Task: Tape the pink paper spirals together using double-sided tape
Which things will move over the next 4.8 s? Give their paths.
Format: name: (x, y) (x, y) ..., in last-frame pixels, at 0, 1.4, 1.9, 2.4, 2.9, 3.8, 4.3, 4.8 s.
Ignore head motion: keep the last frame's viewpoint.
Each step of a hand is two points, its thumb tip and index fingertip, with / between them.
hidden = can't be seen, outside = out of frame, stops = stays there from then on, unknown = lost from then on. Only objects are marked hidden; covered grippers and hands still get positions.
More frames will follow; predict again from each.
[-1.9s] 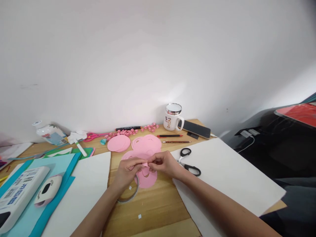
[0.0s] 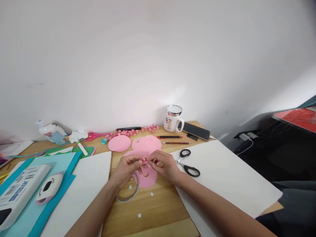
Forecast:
small rolled pink paper rose: (145, 161) (146, 162) (144, 161) (145, 131) hidden hidden hidden hidden
pink paper spiral: (147, 176) (147, 176) (147, 176) (147, 176) (147, 176) (147, 176) (145, 180) (147, 159)
left hand: (146, 162)/(146, 159) (148, 163)/(149, 161) (146, 162)/(145, 160) (138, 155)/(140, 154) (135, 154)/(137, 151) (132, 153)/(134, 152) (132, 155)/(136, 154) (129, 152)/(134, 156)
right hand: (150, 162)/(146, 163) (146, 166)/(144, 163) (146, 163)/(144, 160) (149, 133)/(146, 133) unknown

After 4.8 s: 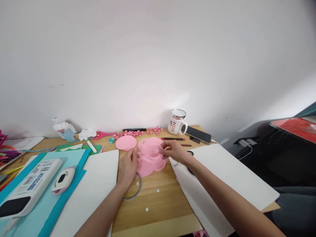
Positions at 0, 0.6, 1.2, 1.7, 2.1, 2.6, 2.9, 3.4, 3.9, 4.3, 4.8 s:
pink paper spiral: (155, 157) (148, 157) (148, 164) (150, 173) (149, 170) (150, 172) (149, 171) stops
left hand: (137, 150)/(141, 154) (145, 151)/(142, 145) (145, 152)/(147, 152) (152, 156)/(151, 159) stops
right hand: (159, 152)/(160, 152) (153, 153)/(152, 152) (156, 149)/(154, 154) (152, 154)/(153, 160) (156, 155)/(151, 158) (153, 157)/(152, 159) (154, 156)/(152, 159) (153, 156)/(152, 158) (154, 155)/(152, 151) stops

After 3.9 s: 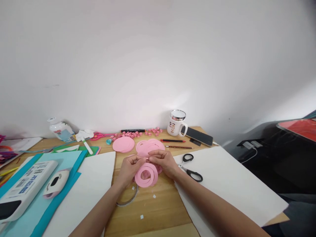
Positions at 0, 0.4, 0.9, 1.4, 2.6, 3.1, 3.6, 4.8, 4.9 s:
right hand: (151, 159)/(149, 154) (151, 160)/(149, 154) (151, 160)/(150, 155) (150, 160)/(150, 155) (151, 161)/(150, 155) (151, 161)/(151, 155) (152, 159)/(152, 157) (151, 160)/(147, 163) (150, 162)/(148, 164)

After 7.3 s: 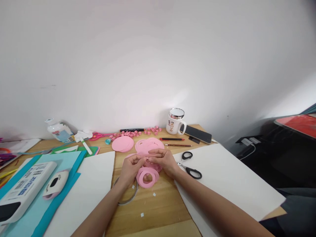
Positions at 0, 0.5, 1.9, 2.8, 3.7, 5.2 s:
pink paper spiral: (148, 176) (148, 176) (147, 175) (149, 176) (151, 183) (150, 176)
left hand: (148, 158)/(147, 163) (148, 158)/(147, 163) (148, 158)/(147, 161) (150, 160)/(150, 164) (155, 169)/(158, 167) (152, 162)/(155, 160)
right hand: (150, 160)/(149, 153) (150, 160)/(149, 153) (151, 159)/(150, 152) (149, 163)/(151, 156) (148, 170)/(147, 159) (151, 160)/(147, 159)

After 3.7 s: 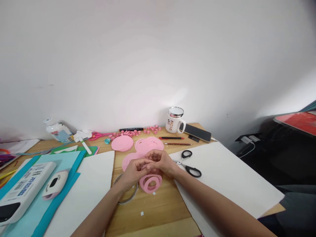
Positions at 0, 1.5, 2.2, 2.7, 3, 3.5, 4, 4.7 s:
pink paper spiral: (151, 182) (149, 175) (148, 170) stops
left hand: (154, 168)/(157, 166) (151, 161)/(155, 160) (148, 158)/(149, 159) (147, 157)/(148, 161) stops
right hand: (147, 169)/(146, 158) (151, 159)/(146, 159) (150, 155)/(151, 154) (150, 156)/(149, 154) (150, 156)/(149, 153) (150, 157)/(152, 157) (150, 156)/(149, 153) (150, 157)/(151, 155)

